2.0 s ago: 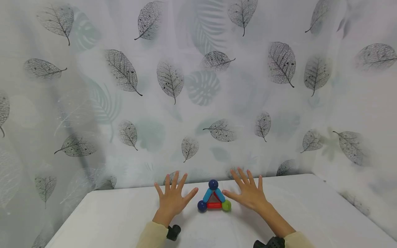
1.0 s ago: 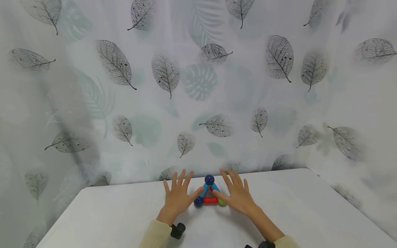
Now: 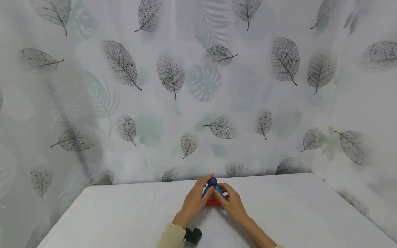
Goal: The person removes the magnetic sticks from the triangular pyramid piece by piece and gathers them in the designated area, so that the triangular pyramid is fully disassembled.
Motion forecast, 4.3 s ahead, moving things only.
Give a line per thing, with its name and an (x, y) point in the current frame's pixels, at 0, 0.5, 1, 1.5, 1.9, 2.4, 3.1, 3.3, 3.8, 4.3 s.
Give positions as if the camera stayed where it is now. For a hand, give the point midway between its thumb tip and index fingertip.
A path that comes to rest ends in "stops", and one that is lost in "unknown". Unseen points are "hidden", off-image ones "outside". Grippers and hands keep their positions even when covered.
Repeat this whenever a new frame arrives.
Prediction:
dark blue magnetic ball: (213, 182) (214, 182) (213, 183) (213, 183) (211, 181) (203, 179) (194, 183) (193, 184) (193, 189) hidden
light blue magnetic stick: (206, 191) (206, 191) (206, 191) (207, 190) (205, 192) (204, 195) (199, 194) (198, 195) stops
left hand: (215, 182) (216, 183) (217, 183) (216, 183) (214, 181) (207, 178) (196, 181) (195, 183) (195, 187) (206, 195)

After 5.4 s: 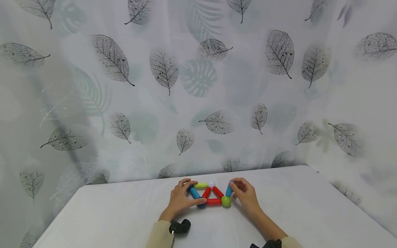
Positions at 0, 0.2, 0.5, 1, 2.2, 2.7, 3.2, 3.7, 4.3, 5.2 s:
dark blue magnetic ball: hidden hidden hidden hidden (195, 188) (204, 192) (221, 200) (223, 202) (222, 205) (221, 208)
yellow-green magnetic stick: (202, 185) (202, 185) (202, 185) (202, 185) (206, 188) (215, 191) (230, 198) stops
light blue magnetic stick: (195, 193) (195, 193) (195, 193) (195, 193) (202, 197) (212, 200) (231, 209) (234, 210) stops
light blue magnetic stick: (230, 190) (231, 191) (235, 193) (238, 199) (244, 200) (260, 202) (277, 206) stops
red magnetic stick triangle with corner balls: (213, 196) (213, 196) (213, 196) (213, 196) (221, 199) (231, 200) (252, 215) (260, 212) stops
left hand: (203, 191) (203, 192) (203, 192) (203, 192) (198, 187) (207, 191) (224, 200) (226, 202) (226, 206) (226, 208)
right hand: (232, 183) (235, 184) (239, 189) (242, 198) (242, 190) (238, 190) (234, 194) (230, 200) (231, 199) (230, 208)

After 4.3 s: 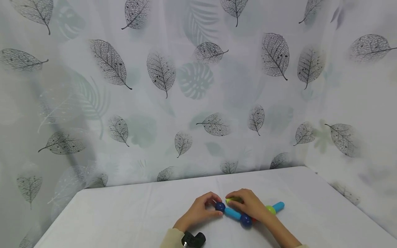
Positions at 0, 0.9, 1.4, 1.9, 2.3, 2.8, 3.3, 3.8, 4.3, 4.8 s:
dark blue magnetic ball: (220, 207) (219, 210) (219, 210) (217, 205) (207, 197) (193, 191) (191, 192) (193, 193) stops
left hand: (224, 207) (224, 210) (224, 211) (221, 204) (211, 197) (198, 191) (196, 192) (196, 192) (199, 190) (205, 189)
right hand: (229, 201) (228, 210) (229, 213) stops

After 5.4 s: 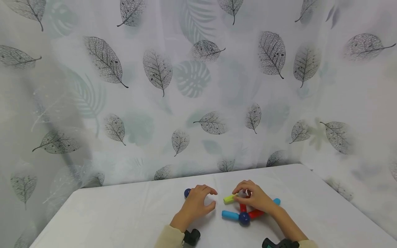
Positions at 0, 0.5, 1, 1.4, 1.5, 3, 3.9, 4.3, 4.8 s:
yellow-green magnetic stick: (230, 199) (230, 202) (223, 207) (219, 209) (219, 209) (193, 212) (173, 202) (175, 198) (175, 197)
light blue magnetic stick: (230, 216) (231, 220) (224, 229) (221, 233) stops
light blue magnetic stick: (276, 202) (276, 201) (269, 204) (266, 205) (266, 205) (262, 214) stops
red magnetic stick triangle with corner balls: (252, 209) (252, 211) (245, 217) (242, 220) stops
left hand: (217, 198) (220, 204) (225, 208) (225, 211) (224, 211) (199, 214) (177, 203) (177, 199) (175, 197)
right hand: (235, 197) (238, 197) (230, 203) (225, 205) stops

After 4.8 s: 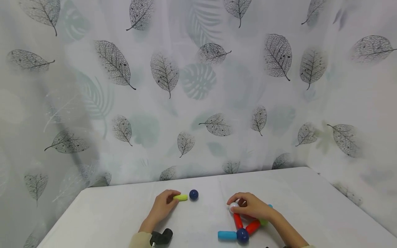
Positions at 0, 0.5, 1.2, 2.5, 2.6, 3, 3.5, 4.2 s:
light blue magnetic stick: (227, 236) (227, 236) (223, 220) (214, 219) stops
red magnetic stick triangle with corner balls: (247, 222) (247, 222) (246, 216) (237, 215) stops
left hand: (180, 198) (181, 195) (185, 191) (224, 221) (223, 222) (223, 223) (223, 222) (221, 221)
right hand: (231, 208) (231, 207) (236, 200) (232, 200) stops

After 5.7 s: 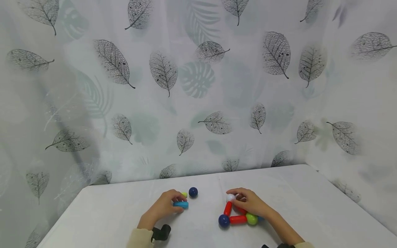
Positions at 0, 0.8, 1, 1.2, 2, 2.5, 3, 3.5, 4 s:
light blue magnetic stick: (261, 218) (261, 218) (261, 218) (261, 218) hidden hidden (248, 195) (235, 202) (228, 208)
red magnetic stick triangle with corner balls: (236, 213) (236, 213) (236, 213) (236, 213) (237, 218) (240, 216) (240, 216) (251, 225) (253, 225)
left hand: (186, 207) (183, 207) (184, 206) (185, 203) (191, 201) (191, 201) (191, 201) (192, 202) (193, 203)
right hand: (231, 198) (231, 199) (231, 199) (231, 199) (233, 208) (244, 198) (249, 203) (243, 208) (239, 210)

